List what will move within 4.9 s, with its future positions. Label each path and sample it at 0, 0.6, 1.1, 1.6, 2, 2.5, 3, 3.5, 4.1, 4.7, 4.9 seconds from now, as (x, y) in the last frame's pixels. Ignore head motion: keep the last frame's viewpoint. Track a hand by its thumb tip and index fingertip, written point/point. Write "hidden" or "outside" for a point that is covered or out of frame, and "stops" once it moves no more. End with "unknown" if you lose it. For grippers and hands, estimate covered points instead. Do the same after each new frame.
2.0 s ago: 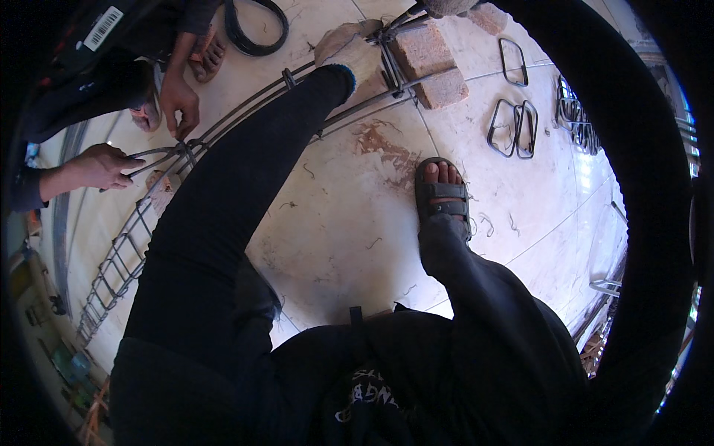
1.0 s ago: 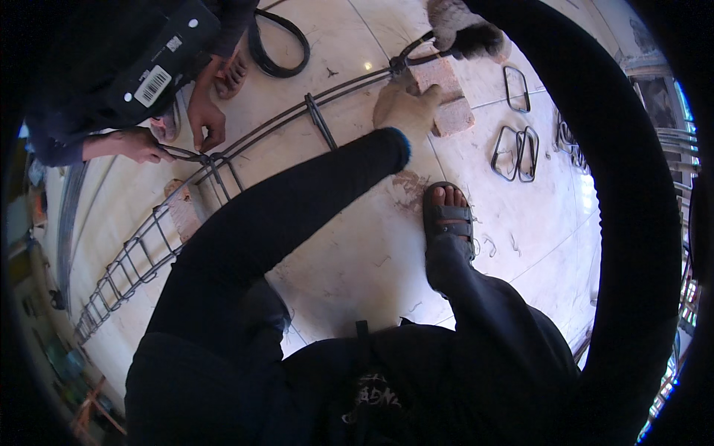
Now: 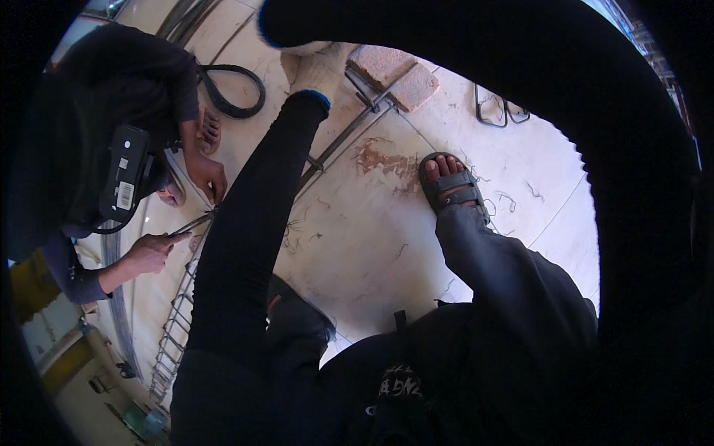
long steel pincers with dark and yellow grips: hidden (333, 47) (346, 25) (333, 55) (319, 93) (272, 217) (327, 186) (289, 166) stops
thin piece of tie wire: hidden hidden hidden hidden hidden (321, 219) (321, 219) (330, 229) (326, 225) (285, 278) (242, 268)
left hand: (325, 45)/(313, 27) (352, 31)/(352, 17) (371, 40)/(357, 34) (374, 52)/(373, 37) (342, 53)/(324, 21) (339, 226)/(328, 216) (330, 255)/(324, 223) (337, 239)/(338, 232) (342, 231)/(337, 229) (318, 286)/(318, 276) (308, 260)/(312, 254)
right hand: (354, 45)/(361, 42) (386, 56)/(388, 46) (397, 58)/(397, 46) (416, 63)/(415, 53) (438, 112)/(436, 113) (414, 239)/(382, 230) (428, 198)/(417, 189) (371, 207)/(368, 205) (364, 227)/(370, 222) (356, 138)/(351, 134) (338, 150)/(327, 146)

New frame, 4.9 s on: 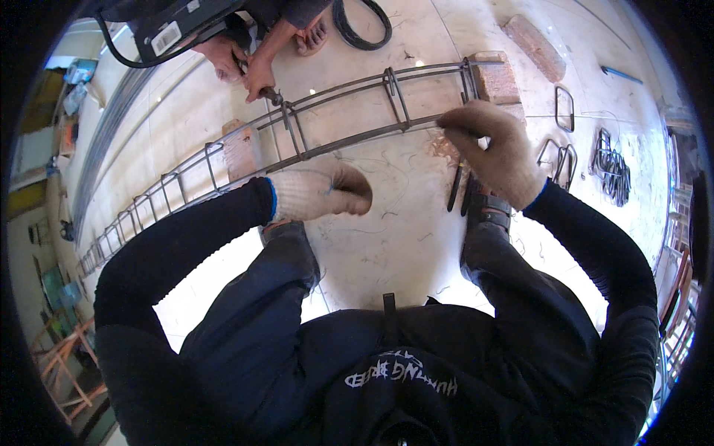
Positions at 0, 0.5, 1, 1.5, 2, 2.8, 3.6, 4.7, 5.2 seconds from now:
thin piece of tie wire: (379, 195) (434, 161) (419, 129) (412, 148) (408, 150) (399, 73) (392, 66) (385, 59) (396, 58)
left hand: (363, 211)/(362, 206) (410, 161)/(397, 167) (382, 118)/(376, 109) (385, 168)/(372, 168) (375, 165)/(362, 161) (398, 59)/(383, 64) (387, 60)/(378, 61) (382, 75)/(387, 71) (389, 73)/(394, 63)
right hand: (455, 132)/(448, 122) (425, 161)/(413, 157) (424, 147)/(415, 146) (416, 156)/(414, 148) (411, 161)/(408, 161) (412, 108)/(414, 107) (396, 86)/(399, 86) (388, 62)/(395, 77) (396, 55)/(409, 62)

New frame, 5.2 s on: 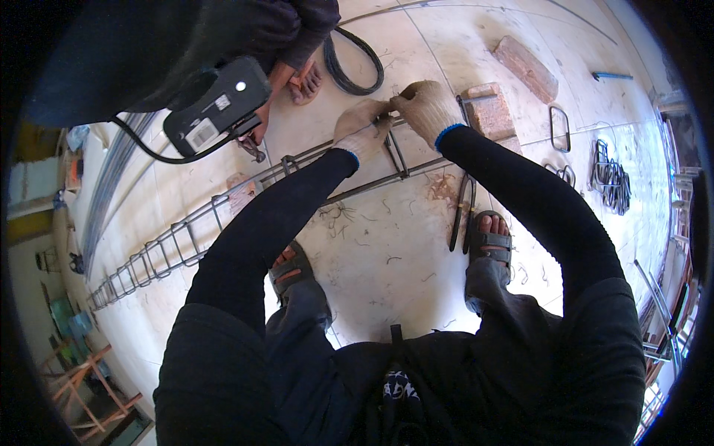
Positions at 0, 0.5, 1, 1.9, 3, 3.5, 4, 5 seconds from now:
thin piece of tie wire: (390, 111) (381, 111) (378, 116) (375, 120) (374, 132) (379, 122) (376, 117) (373, 122)
left hand: (386, 120)/(390, 108) (379, 116)/(379, 109) (368, 112)/(365, 105) (365, 127)/(359, 138) (376, 149)/(365, 140) (377, 132)/(374, 138) (372, 123)/(374, 125) (363, 114)/(360, 123)
right hand: (391, 103)/(405, 107) (385, 103)/(385, 98) (393, 109)/(392, 107) (376, 129)/(375, 109) (382, 125)/(380, 123) (380, 119)/(378, 114) (377, 122)/(380, 115) (381, 118)/(384, 117)

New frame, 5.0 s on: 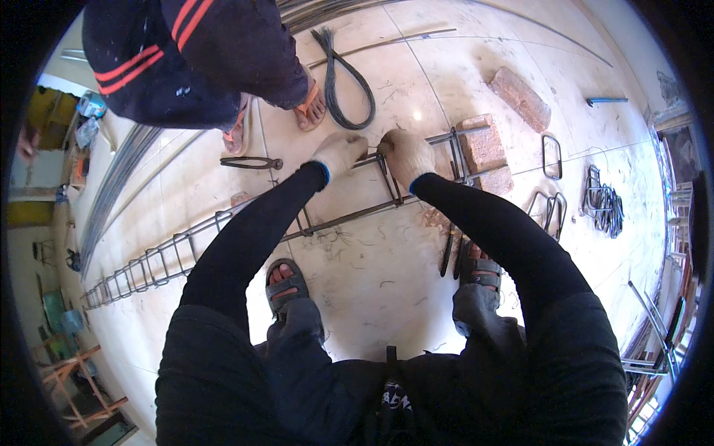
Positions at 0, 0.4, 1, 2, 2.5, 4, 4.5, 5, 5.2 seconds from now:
long steel pincers with dark and yellow grips: (451, 245) (451, 245) (451, 245) (451, 245) (451, 245) (441, 192) (402, 133) (398, 115) (404, 115)
thin piece of tie wire: (375, 152) hidden hidden hidden (391, 142) (380, 150) hidden hidden hidden
left hand: (367, 143)/(363, 152) (402, 164)/(393, 164) (369, 164)/(367, 159) (363, 178)/(370, 171) (391, 158)/(386, 136) (407, 271)/(398, 270) (379, 263)/(374, 259) (362, 272)/(357, 263) (359, 275)/(355, 265)
right hand: (383, 148)/(386, 147) (377, 141)/(386, 135) (388, 148)/(396, 142) (395, 143)/(404, 127) (446, 118)/(450, 115) (448, 232)/(431, 220) (433, 126)/(414, 112) (417, 103)/(389, 93) (426, 101)/(411, 92)

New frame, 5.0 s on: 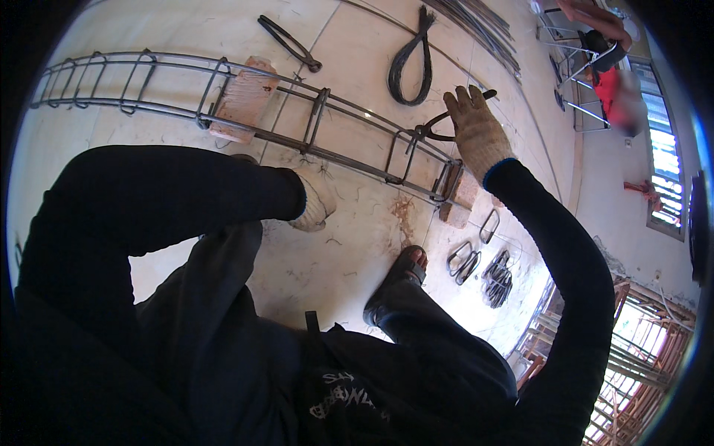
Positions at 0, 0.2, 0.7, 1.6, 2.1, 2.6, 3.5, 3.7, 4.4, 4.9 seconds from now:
long steel pincers with dark and yellow grips: (446, 124) (446, 126) (448, 129) (485, 118) (448, 111) (453, 124) (443, 119) (458, 127) stops
left hand: (316, 220)/(312, 208) (315, 221)/(312, 209) (390, 162)/(393, 137) (419, 132)/(418, 123) (427, 124)/(421, 118) (440, 136)/(438, 131) (416, 126)/(420, 112) (441, 137)/(435, 124) (450, 126)/(445, 107) (414, 108)/(421, 108)
right hand: (471, 132)/(458, 107) (476, 136)/(468, 120) (468, 132)/(473, 135) (458, 91)/(487, 115) (454, 92)/(452, 76) (466, 91)/(452, 85) (462, 73)/(448, 69) (464, 90)/(449, 83) (474, 72)/(454, 70) (465, 63)/(472, 75)

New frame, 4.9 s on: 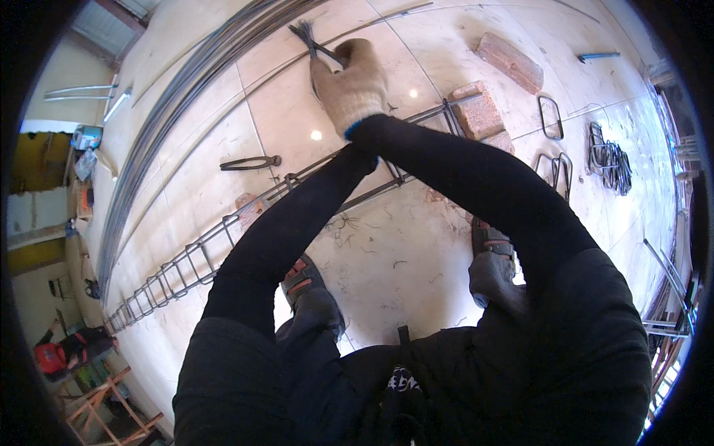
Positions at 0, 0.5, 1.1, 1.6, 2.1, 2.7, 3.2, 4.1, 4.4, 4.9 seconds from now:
long steel pincers with dark and yellow grips: (372, 105) (366, 108) (365, 103) (430, 288) stops
left hand: (367, 108)/(377, 97) (396, 109)/(387, 107) (372, 124)/(355, 110) (388, 272)/(382, 271) (266, 238)/(261, 250) (253, 231)/(263, 234) (266, 232)/(269, 234) (259, 235)/(263, 236) (264, 238)/(238, 240) (280, 246)/(264, 242)
right hand: (315, 59)/(342, 50) (310, 88)/(334, 109) (352, 48)/(343, 70) (420, 203)/(426, 211) (414, 187)/(401, 170) (406, 186)/(416, 178) (291, 242)/(276, 212) (296, 228)/(293, 215) (300, 228)/(300, 219) (302, 238)/(301, 227)

